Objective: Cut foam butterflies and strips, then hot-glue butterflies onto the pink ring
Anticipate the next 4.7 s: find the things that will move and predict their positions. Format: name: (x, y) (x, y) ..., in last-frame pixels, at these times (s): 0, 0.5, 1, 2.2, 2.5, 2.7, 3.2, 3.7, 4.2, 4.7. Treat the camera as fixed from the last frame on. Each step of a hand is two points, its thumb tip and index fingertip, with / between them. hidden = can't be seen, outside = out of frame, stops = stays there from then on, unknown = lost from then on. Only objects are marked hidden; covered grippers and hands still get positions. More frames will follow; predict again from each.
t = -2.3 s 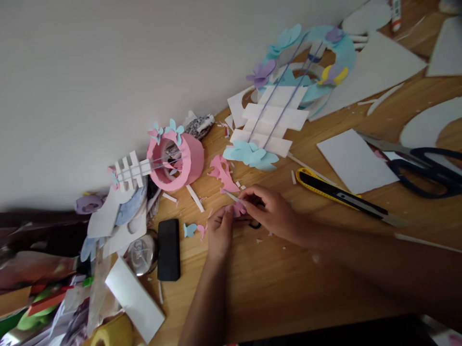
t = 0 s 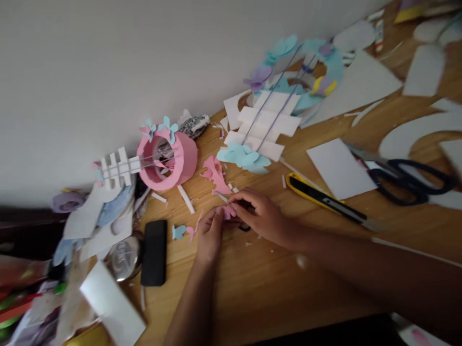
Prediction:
small black-handled scissors: (235, 209) (229, 210) (231, 211) (232, 215) (234, 213) (234, 213) (236, 214) (241, 221) stops
small pink and purple foam butterfly: (228, 211) (222, 213) (222, 210) (197, 208) (158, 221) (173, 215) stops
small white foam rectangle: (341, 169) (341, 169) (341, 169) (341, 169) (341, 169) (341, 169) (341, 169) (331, 169) (323, 182) (314, 196)
left hand: (222, 209)/(231, 212) (221, 208)/(230, 213) (227, 211)/(232, 212) (192, 208)/(195, 204) (151, 226)/(151, 222) (164, 217)/(168, 216) (213, 202)/(213, 186) (228, 213)/(236, 203) (222, 220)/(230, 210) (224, 223)/(231, 210)
right hand: (234, 206)/(229, 204) (229, 209)/(224, 206) (231, 208)/(224, 201) (235, 214)/(223, 210) (234, 213)/(226, 213) (233, 212)/(225, 213) (235, 217)/(227, 212) (328, 184)/(338, 176) unknown

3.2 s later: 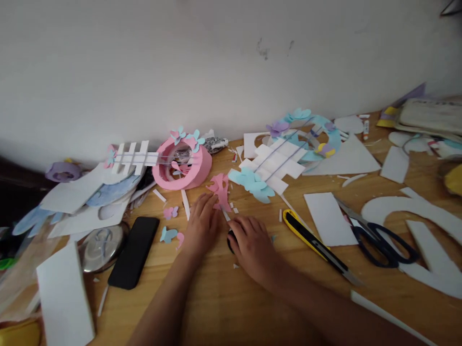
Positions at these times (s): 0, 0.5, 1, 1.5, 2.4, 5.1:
small white foam rectangle: (329, 218) (324, 215) (314, 224) (303, 235) (203, 237) (193, 267)
left hand: (216, 212)/(220, 198) (226, 226)/(235, 220) (220, 231)/(229, 224) (222, 234)/(231, 224) unknown
right hand: (231, 233)/(225, 226) (321, 226)/(330, 222) unknown

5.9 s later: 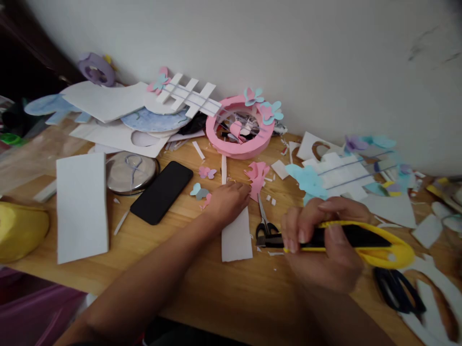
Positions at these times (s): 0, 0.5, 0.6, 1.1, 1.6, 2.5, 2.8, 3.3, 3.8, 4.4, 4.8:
yellow utility knife: (346, 241) (310, 220) (314, 221) (301, 224) (294, 218) (295, 213) (291, 203) (268, 189) (245, 179) (259, 195) (265, 218)
left hand: (250, 194)/(252, 199) (249, 195)/(249, 196) (248, 196)/(249, 196) (247, 196)/(250, 196) (252, 197)/(251, 197) (249, 194)/(252, 193) (238, 177)/(244, 167) (235, 175)/(238, 161) (236, 176)/(238, 162) (253, 194)/(251, 191) (251, 196)/(253, 191)
right hand: (337, 223)/(330, 213) (313, 202)/(313, 200) (317, 205)/(320, 202) (305, 212)/(304, 205) (292, 202)/(282, 208) (294, 196)/(284, 204) (292, 180)/(286, 184) (264, 165)/(258, 167) (237, 159)/(237, 160) (249, 174)/(244, 173) (258, 202)/(249, 201)

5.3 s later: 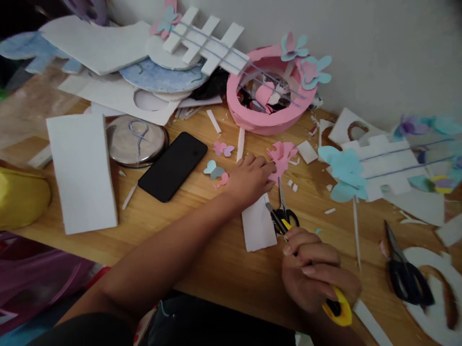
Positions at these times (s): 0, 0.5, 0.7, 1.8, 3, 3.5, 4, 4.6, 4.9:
small white foam rectangle: (258, 221) (258, 221) (258, 221) (262, 220) (269, 214) (282, 202) (291, 179) (286, 185) (285, 183)
yellow utility knife: (309, 266) (298, 270) (295, 271) (324, 260) (318, 263) (315, 259) (313, 246) (310, 235) (322, 235)
left hand: (271, 181)/(273, 173) (272, 180)/(272, 172) (271, 180)/(272, 171) (277, 176)/(278, 176) (276, 170)/(279, 170) (278, 162)/(280, 169) (289, 181)/(284, 145) (289, 181)/(276, 162) (290, 179)/(276, 162)
right hand: (332, 292)/(307, 280) (285, 266)/(278, 265) (279, 264)/(274, 266) (308, 240)/(299, 239) (291, 246)/(296, 234) (283, 243)/(303, 223) unknown

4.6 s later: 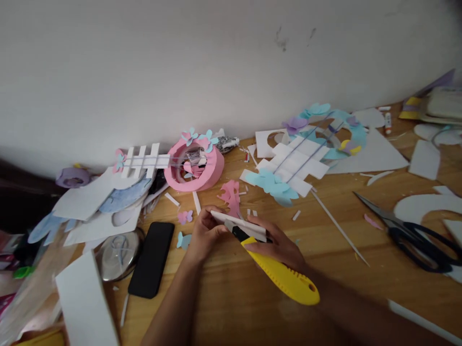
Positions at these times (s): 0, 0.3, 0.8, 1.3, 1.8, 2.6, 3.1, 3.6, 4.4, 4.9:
small white foam rectangle: (238, 227) (239, 224) (238, 222) (238, 222) (237, 218) (237, 223) (237, 227) (239, 231) (235, 242) hidden
yellow utility knife: (275, 266) (276, 265) (272, 261) (274, 264) (273, 262) (285, 262) (287, 258) (292, 253) (291, 255) hidden
left hand: (228, 230)/(219, 215) (229, 228)/(220, 215) (229, 224)/(219, 214) (229, 224)/(221, 221) (230, 222)/(219, 222) (230, 233)/(224, 233) (230, 237)/(226, 237) (211, 259)/(231, 242) (198, 217)/(211, 217) (197, 213)/(211, 216)
right hand: (247, 242)/(246, 218) (250, 275)/(246, 243) (254, 254)/(243, 237) (252, 254)/(242, 238) (254, 252)/(244, 230) (251, 257)/(247, 229) (251, 253)/(248, 231) (258, 248)/(251, 224) (252, 254)/(244, 227) unknown

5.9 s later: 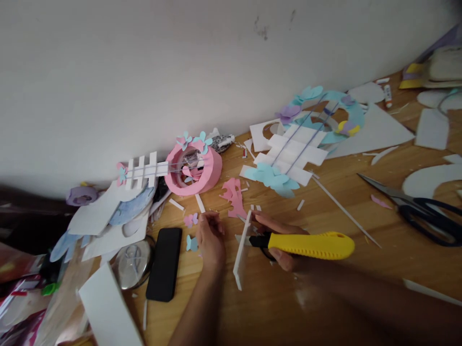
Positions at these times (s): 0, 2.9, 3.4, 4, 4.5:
small white foam rectangle: (243, 250) (237, 259) (238, 258) stops
left hand: (203, 215)/(216, 216) (203, 216)/(218, 218) (175, 252)/(163, 241) (178, 247)/(164, 241) (205, 288)/(197, 269)
right hand: (268, 249)/(255, 215) (266, 248)/(250, 223) unknown

